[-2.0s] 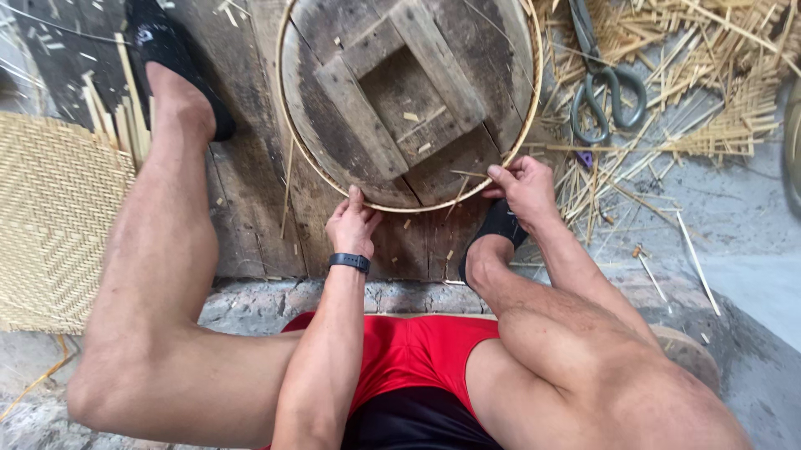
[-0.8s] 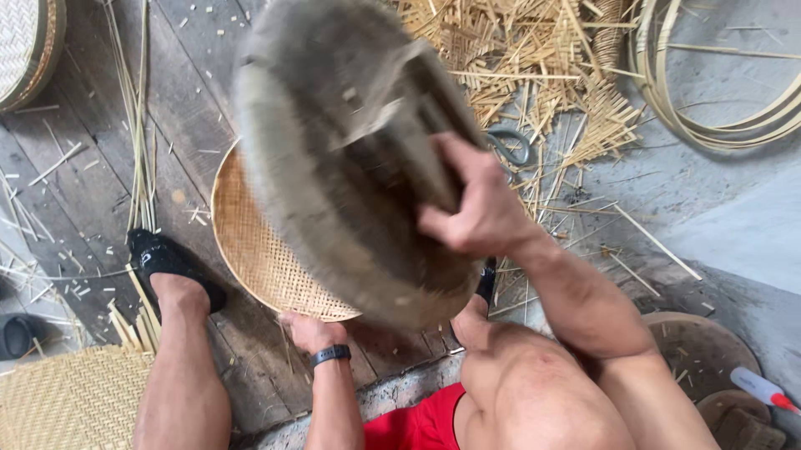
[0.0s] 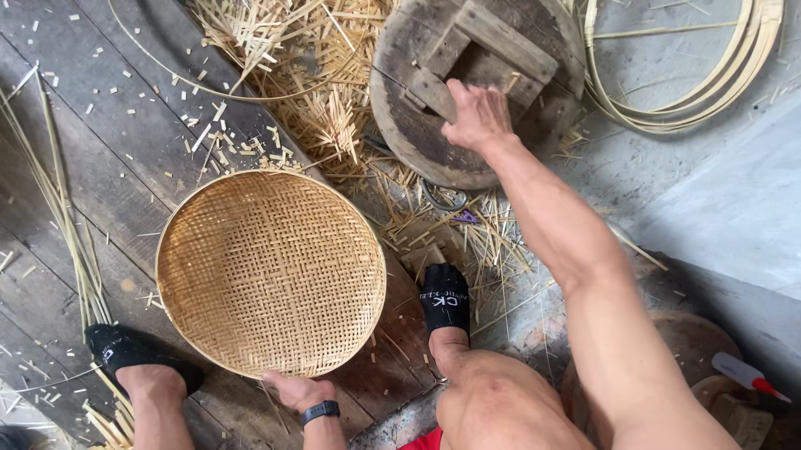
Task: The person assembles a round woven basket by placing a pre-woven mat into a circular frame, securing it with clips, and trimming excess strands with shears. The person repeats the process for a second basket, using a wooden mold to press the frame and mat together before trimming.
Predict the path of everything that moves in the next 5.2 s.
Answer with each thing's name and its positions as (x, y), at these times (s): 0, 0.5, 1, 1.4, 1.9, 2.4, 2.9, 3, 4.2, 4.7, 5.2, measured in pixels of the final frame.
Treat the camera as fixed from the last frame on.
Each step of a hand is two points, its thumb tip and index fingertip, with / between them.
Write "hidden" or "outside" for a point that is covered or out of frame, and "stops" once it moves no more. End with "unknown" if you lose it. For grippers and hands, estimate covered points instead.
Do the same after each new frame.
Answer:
round wooden mold: (478, 77) (451, 70) stops
round woven bamboo basket: (272, 273) (270, 271) (242, 264) (242, 264) (242, 264) (242, 264) (272, 253) (269, 253) (282, 263) (277, 248) (275, 249)
curved bamboo rim strip: (194, 85) (194, 85) (71, 195) (270, 372) outside (330, 377) (299, 374) (294, 370) (279, 392) (327, 361) (332, 363)
small purple clip: (466, 217) (466, 217) (466, 217) (466, 217) (466, 217) (466, 217) (466, 217) (466, 217) (464, 217) (480, 229) (299, 200)
left hand: (262, 375)/(276, 357) (273, 363)/(277, 358) (222, 349)/(199, 354) outside/(13, 409) outside (190, 181)/(193, 180) (229, 177)/(224, 155) (227, 177)/(221, 162) (224, 197)/(217, 176) (211, 176)/(211, 162) (216, 165)/(227, 159)
right hand: (448, 127)/(454, 89) (317, 111)/(282, 57) (313, 117)/(297, 130) (310, 317)/(264, 282) (305, 179)/(309, 154) (389, 255)/(398, 222) (385, 262)/(391, 230) (388, 263)/(393, 232) (471, 227)/(472, 213) (486, 236)/(486, 225) (332, 203)/(320, 173)

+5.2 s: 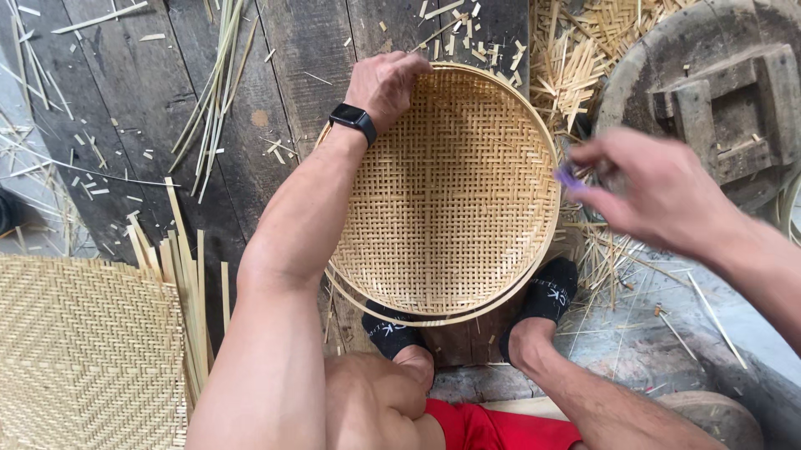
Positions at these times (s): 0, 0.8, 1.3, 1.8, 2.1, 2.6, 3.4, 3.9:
curved bamboo rim strip: (425, 324) (429, 320) (411, 299) (408, 291) (415, 288) (419, 287) (426, 286) (411, 287)
small purple clip: (568, 179) (441, 61) (332, 119) stops
left hand: (409, 67)/(424, 68) (411, 63)/(424, 43) (375, 293)/(369, 255) (374, 289)/(357, 269) (378, 283)/(359, 271) (381, 281)/(356, 268) (372, 280)/(355, 268) (378, 281)/(361, 273)
right hand: (575, 195)/(578, 158) (438, 92)/(456, 50) (444, 301)/(453, 293) (439, 297)/(448, 289) (453, 291)/(455, 283) (457, 288)/(465, 276) (484, 286)/(479, 269) (440, 288)/(443, 285)

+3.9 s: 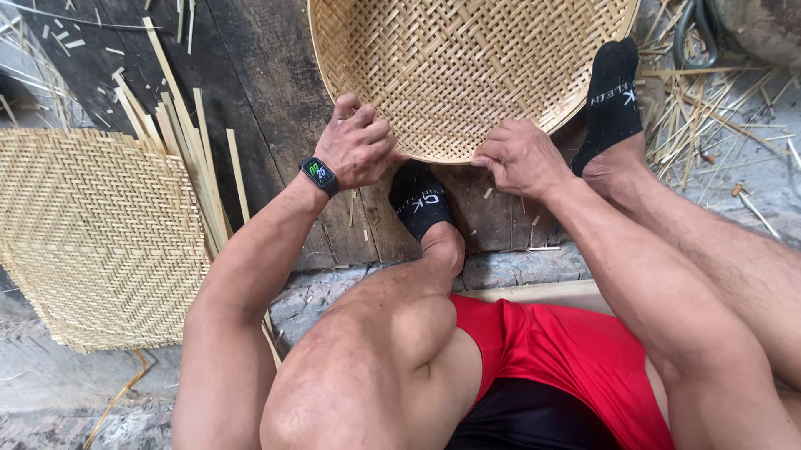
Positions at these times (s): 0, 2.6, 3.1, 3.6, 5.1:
round woven bamboo basket: (473, 37) (478, 13) (472, 12) (469, 6) (461, 4)
curved bamboo rim strip: (444, 161) (463, 176) (453, 175) (456, 170) (458, 154)
left hand: (405, 154)/(385, 146) (397, 167)/(371, 140) (401, 165)/(373, 136) (414, 179)/(382, 156) (442, 161)/(414, 152)

